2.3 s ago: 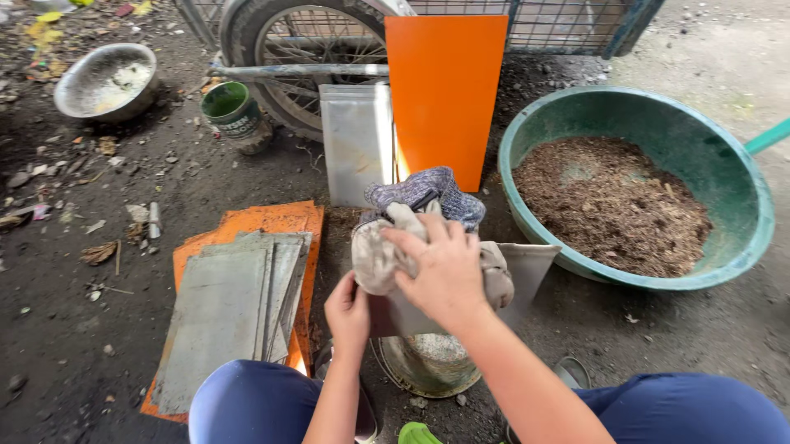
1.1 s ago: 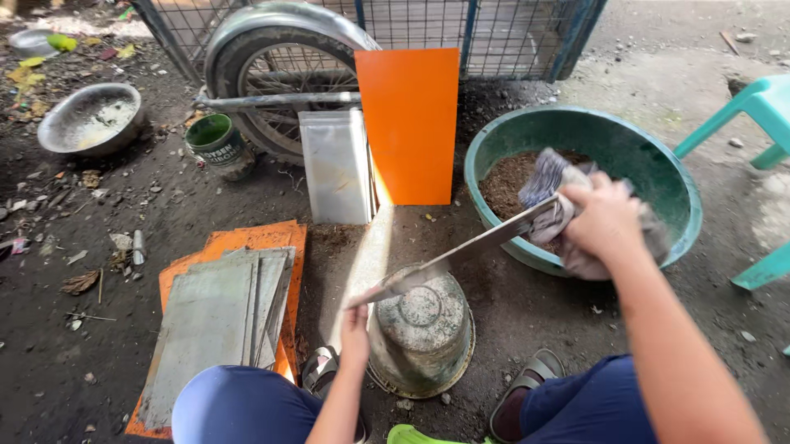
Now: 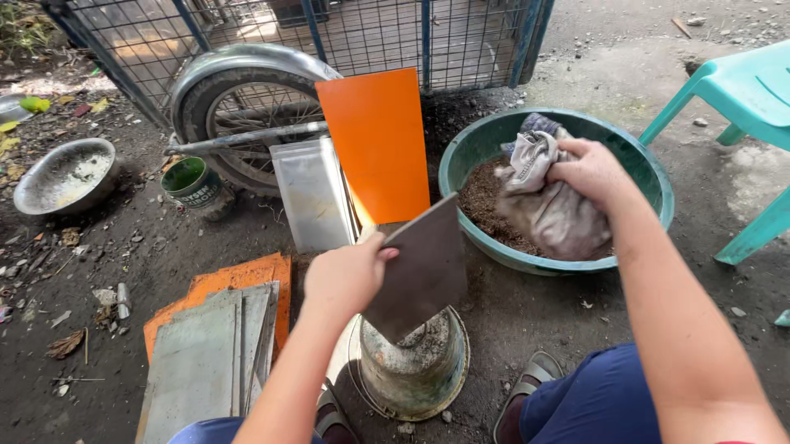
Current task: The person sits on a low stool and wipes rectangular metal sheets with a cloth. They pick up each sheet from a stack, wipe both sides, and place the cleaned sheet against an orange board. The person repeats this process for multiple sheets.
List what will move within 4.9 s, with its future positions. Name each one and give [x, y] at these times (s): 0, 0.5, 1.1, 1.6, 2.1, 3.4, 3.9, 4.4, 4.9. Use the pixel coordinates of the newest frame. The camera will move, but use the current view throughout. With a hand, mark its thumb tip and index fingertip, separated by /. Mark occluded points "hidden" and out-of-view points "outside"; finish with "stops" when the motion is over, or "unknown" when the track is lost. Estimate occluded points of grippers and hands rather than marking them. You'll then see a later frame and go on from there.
beige and blue cloth bundle: [549, 191] [466, 266] [501, 237] [393, 308] [468, 257] [402, 297] [413, 301] [429, 308] [429, 314]
rectangular gray metal sheet: [417, 269] [354, 287] [367, 293] [423, 326] [291, 286] [329, 214] stops
rectangular gray metal sheet: [191, 368] [191, 368] [191, 368] [191, 368] [191, 368] [191, 368] [191, 368] [233, 375] [232, 378]
left hand: [389, 253]/[374, 249] [306, 274]/[298, 267] [281, 309]/[291, 310] [352, 333]/[362, 330] [230, 287]/[225, 312] [284, 182]/[294, 168] [239, 365]/[226, 384] [237, 416]/[241, 426] [223, 428]/[219, 436]
right hand: [537, 171]/[529, 145] [447, 264]/[441, 249] [496, 232]/[497, 212] [377, 339]/[364, 314] [465, 260]/[466, 237] [393, 317]/[389, 306] [401, 321]/[395, 307] [413, 328]/[406, 311] [411, 333]/[403, 317]

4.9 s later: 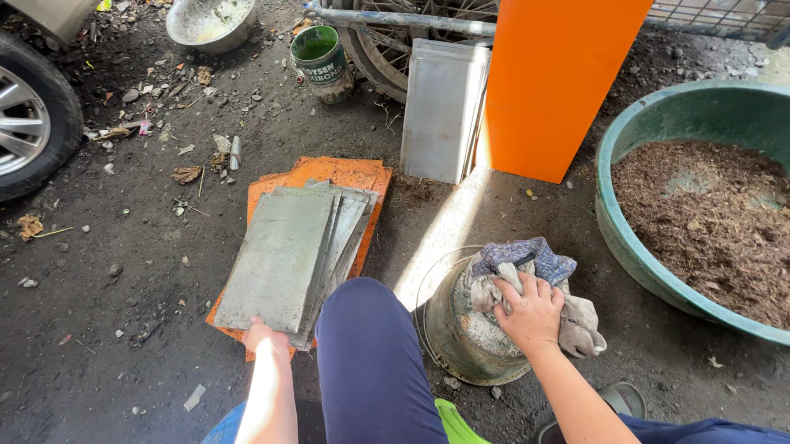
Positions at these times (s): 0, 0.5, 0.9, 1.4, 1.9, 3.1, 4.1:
beige and blue cloth bundle: [535, 291] [580, 310] [692, 318] [455, 312] [653, 322] [682, 309] [736, 356]
rectangular gray metal sheet: [276, 259] [199, 212] [472, 288] [549, 344] [532, 334] [555, 334] [566, 342]
left hand: [249, 312]/[245, 316] [149, 230]/[138, 233] [367, 257]/[359, 257] [433, 314]/[432, 295] [437, 305]/[435, 302] [451, 295]/[449, 299] [448, 289]/[451, 288]
right hand: [499, 303]/[497, 279] [569, 305]/[589, 281] [725, 312]/[755, 287] [422, 335]/[425, 303] [636, 298]/[659, 281] [661, 288]/[675, 271] [739, 336]/[764, 319]

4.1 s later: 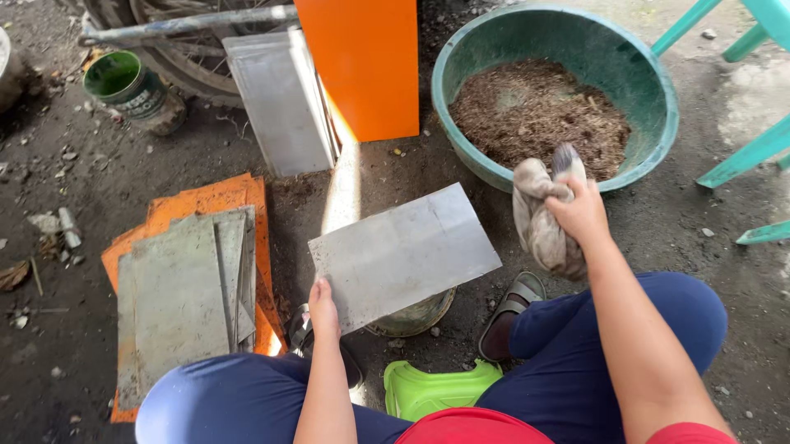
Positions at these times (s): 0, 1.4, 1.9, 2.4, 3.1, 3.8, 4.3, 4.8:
beige and blue cloth bundle: [549, 212] [481, 203] [355, 230] [403, 175] [424, 259] [400, 254] [519, 217] [408, 232]
rectangular gray metal sheet: [405, 258] [411, 242] [419, 234] [413, 244] [419, 243] [424, 220] [419, 226] [412, 241]
left hand: [317, 264]/[325, 262] [352, 292]/[354, 285] [358, 285]/[355, 280] [343, 275]/[332, 272] [344, 278]/[350, 273] [354, 273]/[358, 263] [355, 267]/[362, 269] [337, 255]/[337, 259]
right hand: [545, 195]/[556, 175] [458, 215]/[452, 209] [336, 257]/[333, 252] [374, 178]/[369, 174] [427, 297]/[413, 299] [384, 289]/[370, 276] [501, 227]/[507, 205] [370, 261]/[357, 246]

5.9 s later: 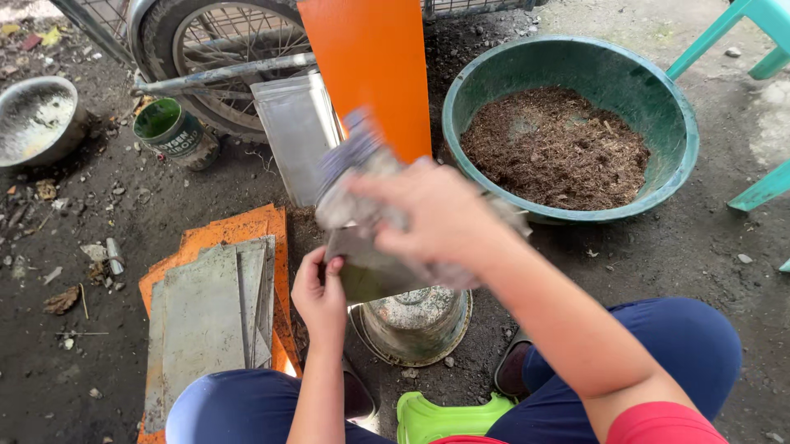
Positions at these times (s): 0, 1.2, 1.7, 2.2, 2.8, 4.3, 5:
beige and blue cloth bundle: [385, 197] [511, 281] [550, 135] [502, 154] [525, 236] [477, 262] [399, 287]
rectangular gray metal sheet: [401, 265] [395, 271] [426, 228] [436, 222] [434, 247] [333, 256] [423, 285]
left hand: [337, 254]/[331, 247] [302, 289]/[299, 284] [359, 277]/[313, 283] [440, 188]/[425, 156] [405, 238]/[393, 230] [236, 261]/[239, 257] [336, 304]/[352, 294]
right hand: [389, 235]/[358, 188] [496, 260]/[491, 239] [487, 159]/[479, 147] [508, 150]/[498, 128] [520, 219]/[505, 202] [494, 238]/[484, 222] [366, 323]/[350, 301]

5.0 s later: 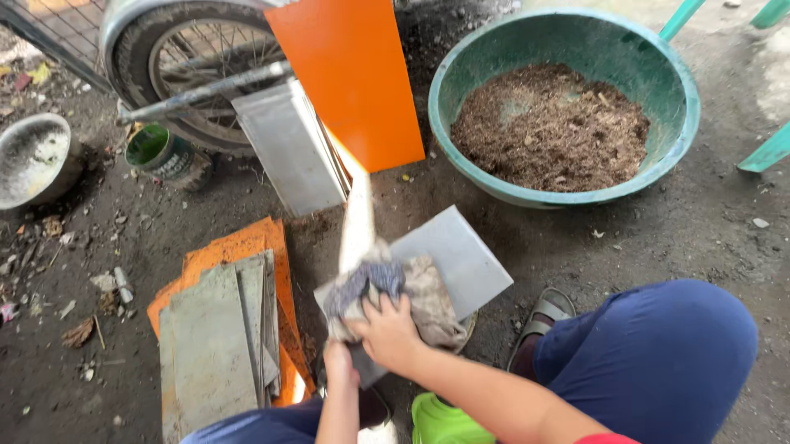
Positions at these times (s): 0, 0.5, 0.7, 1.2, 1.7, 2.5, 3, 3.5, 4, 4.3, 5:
beige and blue cloth bundle: [393, 296] [501, 230] [539, 243] [539, 248] [521, 230] [567, 186] [546, 157] [383, 299] [504, 213] [491, 188] [479, 211]
rectangular gray metal sheet: [420, 290] [417, 291] [398, 284] [413, 280] [409, 273] [439, 266] [422, 266] [418, 265] [416, 274] [420, 282] [420, 283]
left hand: [331, 320]/[347, 307] [341, 316]/[352, 311] [319, 302]/[332, 295] [392, 344]/[403, 328] [440, 306]/[424, 259] [371, 254]/[339, 237] [382, 316]/[385, 311] [387, 332]/[382, 326] [385, 329]/[384, 326] [367, 315]/[340, 314] [363, 297]/[362, 292]
right hand: [361, 338]/[342, 317] [479, 219]/[478, 211] [536, 211]/[533, 189] [547, 217]/[543, 192] [547, 203]/[539, 175] [566, 189]/[583, 160] [532, 140]/[544, 118] [365, 340]/[348, 315] [495, 213]/[489, 195] [496, 186]/[480, 169] [453, 212]/[451, 197]

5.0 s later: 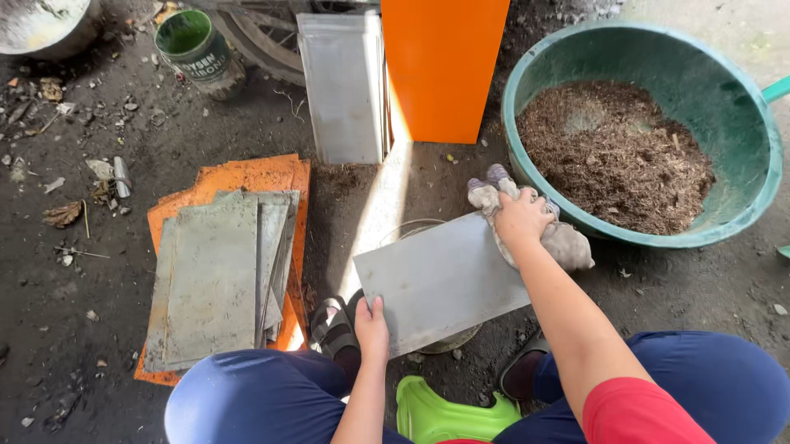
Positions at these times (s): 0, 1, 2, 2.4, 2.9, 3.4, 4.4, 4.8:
beige and blue cloth bundle: [525, 220] [468, 299] [532, 238] [418, 258] [512, 247] [528, 235] [520, 252] [472, 246]
rectangular gray metal sheet: [444, 284] [452, 293] [439, 280] [456, 271] [449, 280] [453, 281] [444, 286] [446, 288]
left hand: [377, 282]/[376, 273] [375, 306]/[379, 303] [371, 290]/[367, 282] [340, 298]/[361, 271] [356, 275]/[339, 261] [398, 305]/[391, 311] [378, 293]/[350, 295] [369, 280]/[359, 291]
right hand: [496, 212]/[498, 195] [443, 321]/[441, 297] [509, 236]/[514, 208] [396, 278]/[390, 260] [508, 247]/[501, 230] [538, 219]/[537, 201] [531, 245]/[529, 228] [443, 264]/[441, 241]

